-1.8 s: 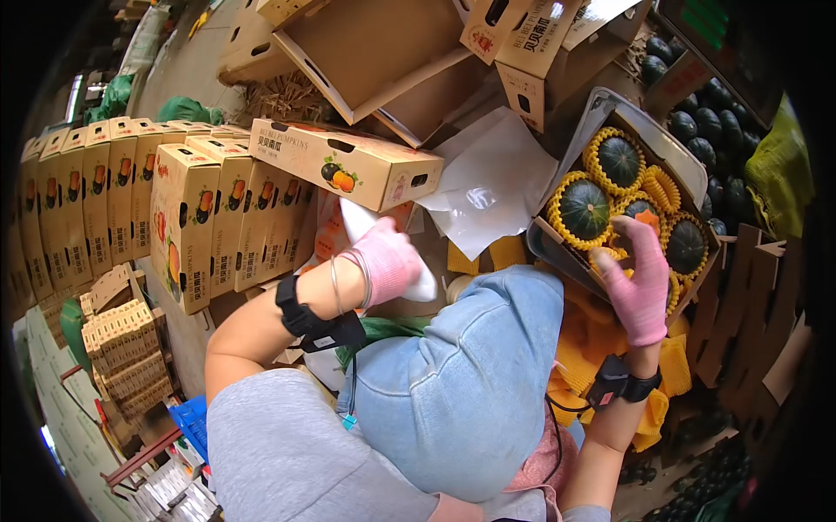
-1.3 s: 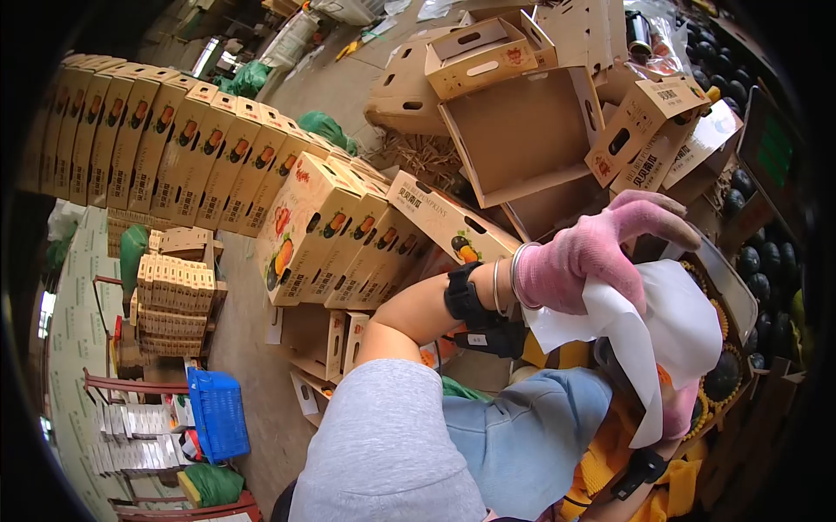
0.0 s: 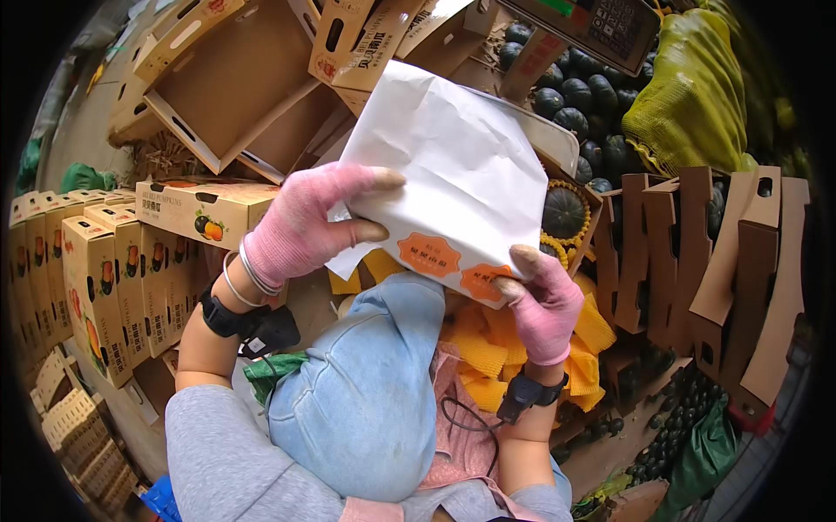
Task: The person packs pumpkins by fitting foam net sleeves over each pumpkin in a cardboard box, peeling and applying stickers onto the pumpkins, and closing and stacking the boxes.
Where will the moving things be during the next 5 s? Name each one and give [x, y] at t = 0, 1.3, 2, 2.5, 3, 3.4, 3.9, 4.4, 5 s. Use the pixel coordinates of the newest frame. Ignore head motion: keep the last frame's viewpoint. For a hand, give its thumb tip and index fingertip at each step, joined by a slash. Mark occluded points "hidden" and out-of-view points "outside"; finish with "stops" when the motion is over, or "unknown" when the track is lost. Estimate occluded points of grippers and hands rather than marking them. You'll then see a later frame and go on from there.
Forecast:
mostly empty white sticker sheet: [444, 176] [440, 251] [375, 229] [333, 227] [361, 181] stops
sheet of orange stickers: [204, 284] [204, 284] [204, 284] [204, 284] [204, 284] [257, 295] [393, 292] [439, 242] [463, 193]
orange sticker: [487, 282] [568, 211] stops
orange sticker: [427, 253] [433, 232] [423, 214] [480, 149] [473, 143] stops
left hand: [383, 243]/[402, 200] [396, 198]/[394, 194] [383, 195]/[371, 182] [293, 163]/[306, 99] [153, 260]/[130, 266] [244, 282]/[226, 259] [281, 310]/[284, 295] [402, 290]/[441, 213] [428, 188]/[435, 157]
right hand: [498, 282]/[508, 257] [567, 210]/[583, 194] [446, 226]/[443, 194] [496, 141]/[509, 129] [478, 145]/[481, 125] [494, 180]/[509, 157] [425, 313]/[452, 261] [523, 288]/[525, 276] [533, 287]/[550, 277]

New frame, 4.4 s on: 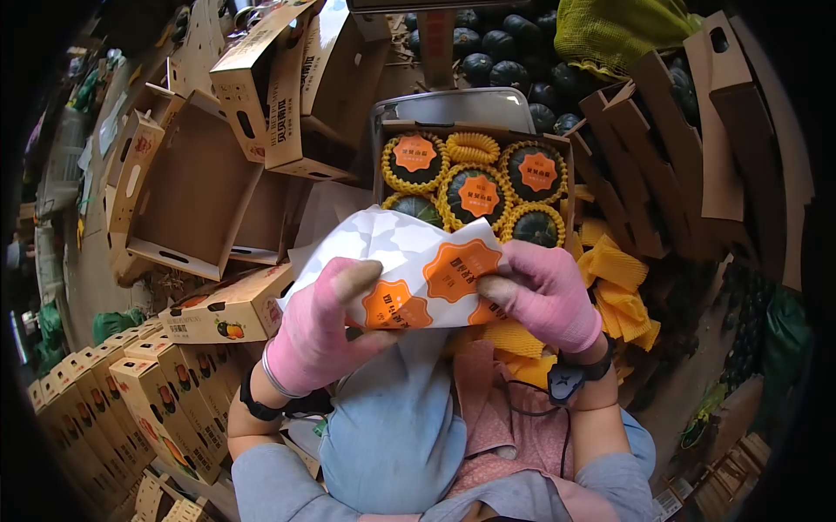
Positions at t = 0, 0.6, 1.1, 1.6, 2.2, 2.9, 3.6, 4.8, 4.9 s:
sheet of orange stickers: [405, 271] [406, 215] [507, 283] [483, 326] [462, 313] [453, 304] [508, 353] [457, 311] [449, 309]
orange sticker: hidden hidden hidden hidden hidden [448, 299] [537, 237] stops
orange sticker: hidden hidden hidden hidden hidden hidden hidden [496, 350] [490, 332]
left hand: [384, 331]/[371, 260] [366, 233]/[364, 199] [460, 294]/[507, 239] [472, 249]/[473, 246] [468, 277]/[465, 290] [445, 285]/[442, 296] [455, 360]/[464, 366] [430, 277]/[423, 275] [409, 288]/[402, 280]
right hand: [489, 287]/[490, 273] [527, 264]/[541, 247] [537, 270]/[573, 248] [529, 280]/[533, 265] [493, 275]/[481, 258] [473, 318]/[464, 312] [536, 236]/[539, 203] [522, 352]/[505, 348] [506, 305]/[483, 290]

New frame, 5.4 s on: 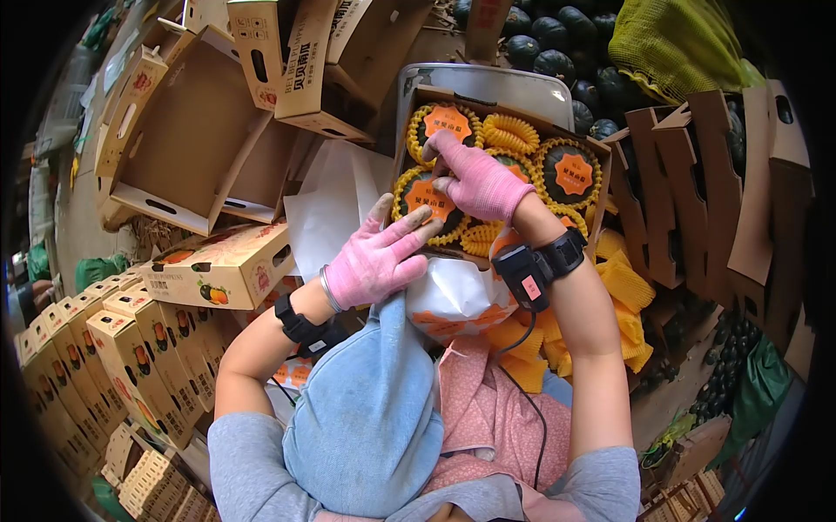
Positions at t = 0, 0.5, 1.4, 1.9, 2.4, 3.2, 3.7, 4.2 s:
sheet of orange stickers: [457, 298] [457, 298] [457, 298] [276, 313] [254, 374] hidden hidden hidden
left hand: [406, 271]/[404, 265] [438, 240]/[439, 230] [461, 175]/[458, 165] [144, 367]/[151, 350] [237, 397]/[233, 395] unknown
right hand: [441, 181]/[430, 154] [499, 199]/[505, 185] [570, 172]/[573, 162] [425, 155]/[432, 108] [600, 294]/[596, 286] [557, 382]/[552, 376] [549, 361]/[547, 353] [519, 356]/[523, 348]

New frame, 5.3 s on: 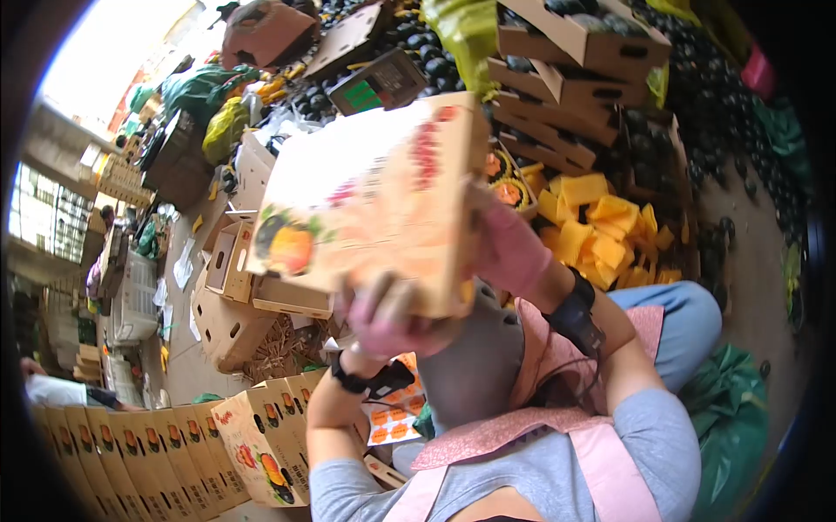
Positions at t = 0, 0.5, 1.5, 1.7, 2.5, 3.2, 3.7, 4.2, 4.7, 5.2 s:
printed cardboard box lid: [372, 202] [462, 179] [465, 195] [466, 197] [474, 204] [475, 208] [477, 209] [477, 210] [469, 205] [469, 210]
left hand: [438, 295]/[419, 298] [405, 176]/[374, 134] [393, 164]/[408, 176] [394, 165]/[410, 176] [406, 190]/[410, 198] [407, 196]/[410, 204] [408, 201]/[397, 200] [445, 210]/[422, 183] stops
right hand: [474, 190]/[427, 191] [575, 170]/[528, 162] [536, 179]/[529, 203] [543, 191]/[532, 204] [560, 196]/[544, 204] [559, 196]/[553, 199] [563, 198]/[560, 197] [569, 204]/[567, 198] [519, 178]/[518, 160] [505, 178]/[505, 158]

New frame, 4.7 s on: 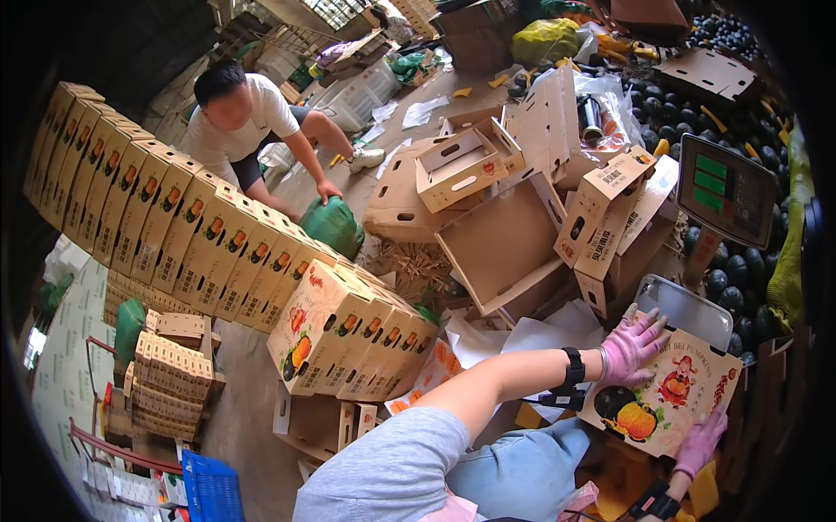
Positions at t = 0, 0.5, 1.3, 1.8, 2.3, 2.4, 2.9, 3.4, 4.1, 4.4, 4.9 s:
printed cardboard box lid: [664, 385] [659, 388] [646, 407] [636, 416] [646, 441] [644, 448] [254, 284] [291, 335] [299, 320] [297, 319] [308, 306]
left hand: [648, 377]/[666, 331] [643, 373]/[661, 334] [605, 381]/[602, 361] [573, 377]/[576, 374] [597, 424]/[609, 384] [577, 429]/[601, 370] [244, 362]/[254, 339] [256, 377]/[272, 364] [259, 352]/[276, 340] [258, 352]/[275, 338] [265, 341]/[282, 330]
right hand: [706, 418]/[724, 405] [702, 405]/[723, 389] [663, 470]/[659, 455] [652, 489]/[642, 467] outside/[676, 474] outside/[698, 498] unknown

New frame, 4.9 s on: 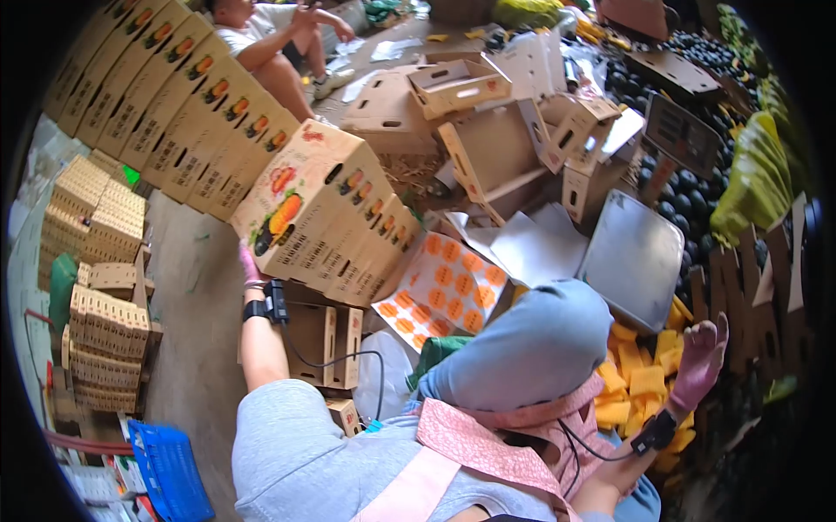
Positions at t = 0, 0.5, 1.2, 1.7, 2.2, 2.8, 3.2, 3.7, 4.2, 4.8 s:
printed cardboard box lid: [298, 193] [313, 168] stops
cardboard tray of bare pumpkins: [803, 281] [803, 281] hidden [726, 302] [621, 266] [634, 267] stops
dark green pumpkin: hidden hidden hidden [764, 354] [665, 272] [676, 258] [676, 258] [665, 265] [660, 236] [664, 253]
left hand: [243, 235]/[261, 225] [306, 198]/[292, 149] [514, 146]/[514, 83] [713, 189]/[721, 207] [593, 232]/[592, 220] [597, 149]/[573, 111] [619, 177]/[610, 136] [635, 298]/[647, 275] [648, 217]/[651, 218] [605, 213]/[615, 203]
right hand: [720, 346]/[719, 310] [695, 328]/[693, 316] unknown

